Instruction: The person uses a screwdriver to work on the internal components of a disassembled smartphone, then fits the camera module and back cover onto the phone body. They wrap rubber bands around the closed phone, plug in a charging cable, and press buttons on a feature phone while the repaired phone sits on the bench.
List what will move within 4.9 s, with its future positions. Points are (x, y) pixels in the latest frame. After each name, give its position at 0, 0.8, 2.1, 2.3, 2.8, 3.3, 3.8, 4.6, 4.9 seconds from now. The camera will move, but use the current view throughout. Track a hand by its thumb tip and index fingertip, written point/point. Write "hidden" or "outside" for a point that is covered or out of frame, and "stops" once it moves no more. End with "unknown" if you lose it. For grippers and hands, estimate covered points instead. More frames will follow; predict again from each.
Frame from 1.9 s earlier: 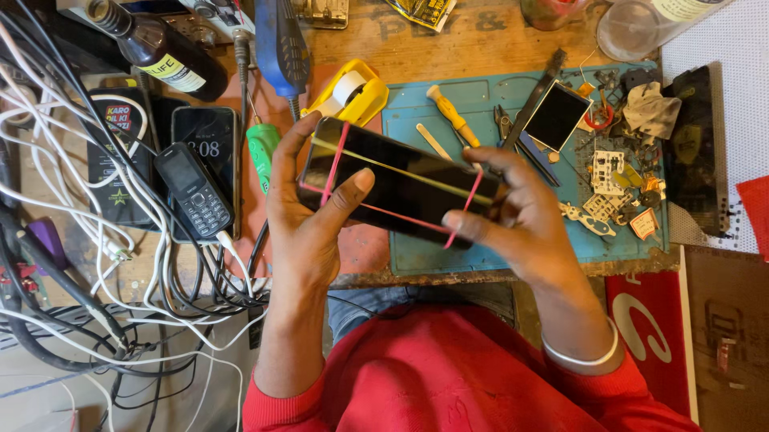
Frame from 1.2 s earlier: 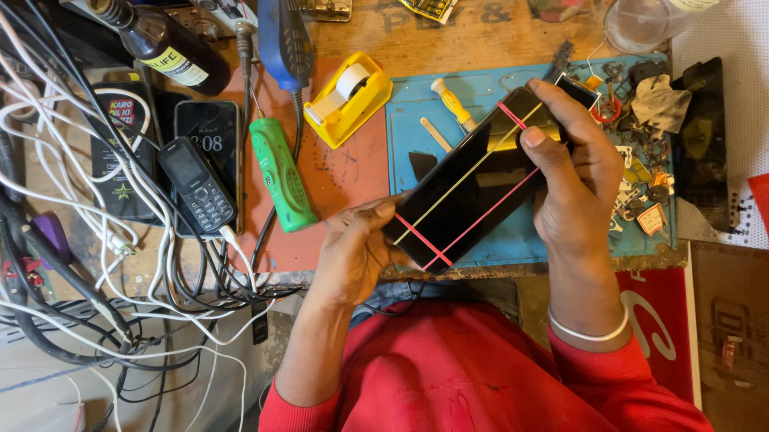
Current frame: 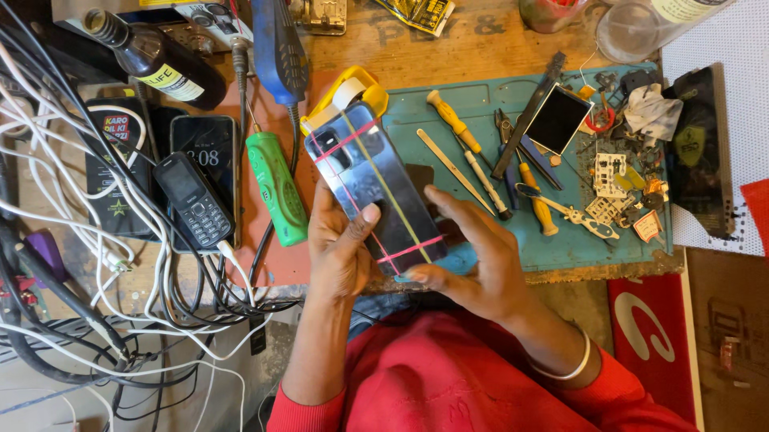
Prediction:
black smartphone with rubber bands: (375, 190) (401, 215) (439, 229) (440, 234) (460, 225) (453, 225) (459, 221) stops
black charging cable: hidden hidden (343, 371) (343, 371) (338, 338) (320, 344) (325, 341) (329, 337) (330, 336)
left hand: (370, 210)/(347, 157) (384, 237)/(372, 182) (250, 316)/(235, 319) (274, 335)/(264, 341) (417, 339)/(414, 327) (414, 320)/(401, 310) (417, 314)/(404, 304) stops
right hand: (413, 277)/(434, 193) (473, 226)/(406, 219) (494, 245)/(403, 232) (490, 256)/(408, 231) (513, 257)/(435, 221) (512, 229)/(427, 210) (508, 234)/(436, 210) (517, 237)/(441, 214) (502, 248)/(435, 218)

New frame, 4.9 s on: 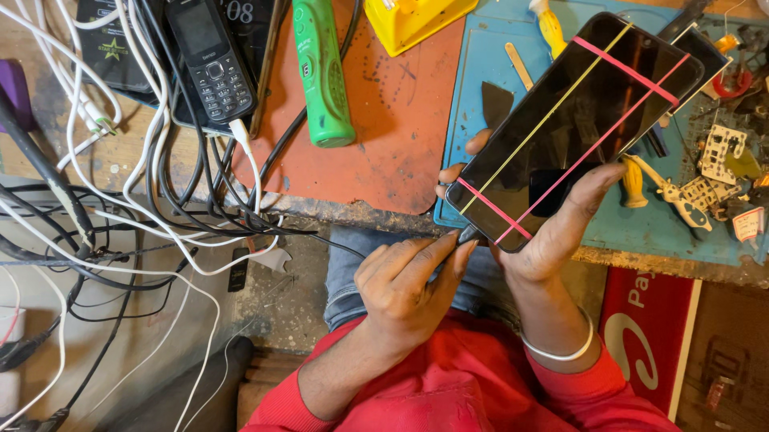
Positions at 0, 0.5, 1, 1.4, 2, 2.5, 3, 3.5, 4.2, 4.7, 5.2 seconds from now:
black smartphone with rubber bands: (573, 132) (566, 139) (563, 137) (560, 127) (559, 127) (559, 129) (531, 144) stops
black charging cable: (346, 248) (397, 286) stops
left hand: (466, 246)/(454, 234) (300, 146)/(270, 128) (270, 92)/(226, 66) (268, 89)/(219, 70) (266, 89)/(219, 72) (268, 84)/(219, 69) (281, 86)/(226, 69) (279, 87)/(230, 77) (281, 81)/(227, 70) (277, 84)/(228, 71) (281, 95)/(226, 68)
right hand: (629, 173)/(525, 124) (631, 173)/(530, 126) (627, 172)/(528, 119) (625, 162)/(524, 111) (627, 162)/(520, 110) (626, 164)/(516, 115) (637, 160)/(487, 133) (633, 155)/(481, 138) (632, 156)/(484, 141) (643, 153)/(485, 122) (633, 161)/(483, 132)

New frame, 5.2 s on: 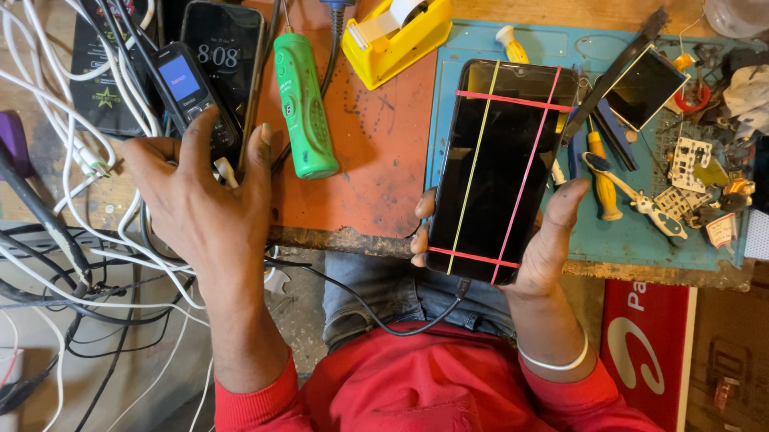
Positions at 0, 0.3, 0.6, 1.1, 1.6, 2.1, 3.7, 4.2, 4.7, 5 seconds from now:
black smartphone with rubber bands: (501, 172) (496, 173) (493, 178) (482, 183) (412, 160) (389, 152) (392, 181) (387, 174) (387, 171) (393, 172)
black keypad feature phone: (191, 96) (191, 96) (191, 96) (191, 96) (191, 96) (191, 96) (176, 112) (156, 143) (130, 184) (109, 217)
left hand: (262, 135)/(208, 115) (295, 181)/(265, 166) (418, 247)/(399, 228) (436, 243)/(441, 221) (392, 225)/(387, 189) (384, 219)/(371, 187) (217, 139)/(144, 114) unknown
right hand: (597, 183)/(455, 160) (580, 179)/(452, 161) (558, 194)/(456, 163) (537, 202)/(458, 163) (532, 206)/(453, 159) (519, 212)/(449, 159) (425, 230)/(427, 185) (419, 223)/(424, 181) (420, 222)/(425, 179) (425, 220)/(428, 178)

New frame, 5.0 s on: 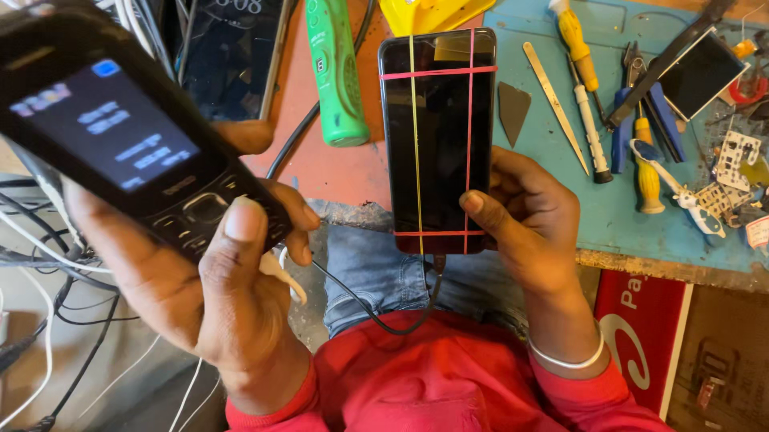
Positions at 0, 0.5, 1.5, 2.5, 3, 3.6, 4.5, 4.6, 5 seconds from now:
black smartphone with rubber bands: (437, 142) (440, 145) (439, 151) (440, 151) (440, 150) (441, 152) (432, 131) (417, 117) (340, 122)
black keypad feature phone: (138, 150) (214, 139) (237, 47) (233, 16) (230, 33) (228, 32) (233, 40) stops
black charging cable: (383, 326) (383, 326) (383, 326) (383, 326) (383, 326) (383, 326) (383, 326) (383, 326) (411, 318)
left hand: (224, 205)/(112, 136) (224, 199)/(203, 105) (234, 66)/(211, 2) (231, 27)/outside (229, 40)/outside (233, 31)/outside (435, 168)/(415, 125) (420, 162)/(394, 118) (354, 159)/(299, 107)
right hand: (469, 197)/(475, 151) (468, 202)/(473, 155) (470, 204)/(475, 160) (471, 206)/(477, 159) (470, 204)/(477, 157) (471, 207)/(476, 158) (488, 197)/(497, 141) (492, 204)/(504, 141) (454, 239)/(474, 215)

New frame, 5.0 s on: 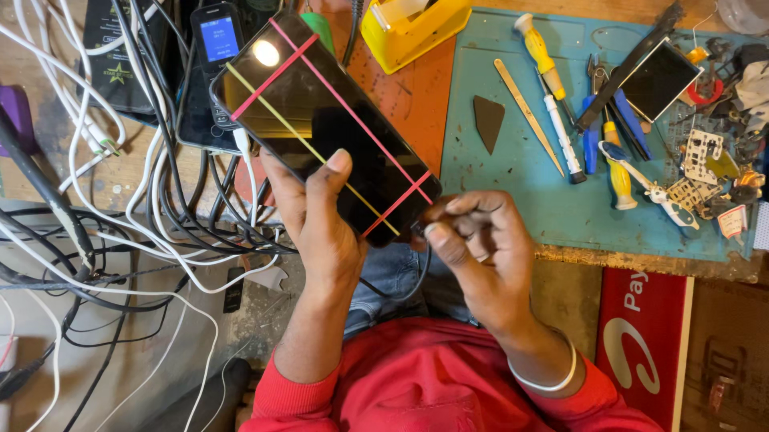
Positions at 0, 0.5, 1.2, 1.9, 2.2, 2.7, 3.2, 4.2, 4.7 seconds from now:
black smartphone with rubber bands: (327, 130) (322, 159) (329, 171) (328, 172) (363, 174) (405, 159) (401, 167) (378, 169) (371, 176)
black charging cable: (396, 300) (391, 303) (397, 316) (395, 325) stops
left hand: (341, 162)/(289, 118) (206, 180)/(328, 118) (217, 177)/(344, 129) (219, 165)/(346, 114) (253, 161)/(375, 115) (321, 126)/(440, 118) (317, 126)/(432, 125) (284, 136)/(396, 119) (274, 150)/(384, 120)
right hand: (438, 232)/(455, 209) (416, 262)/(437, 241) (421, 270)/(433, 249) (454, 282)/(449, 254) (529, 260)/(523, 219) (519, 215)/(520, 200) (504, 208)/(512, 200) (497, 206)/(508, 203) (497, 207)/(507, 208)

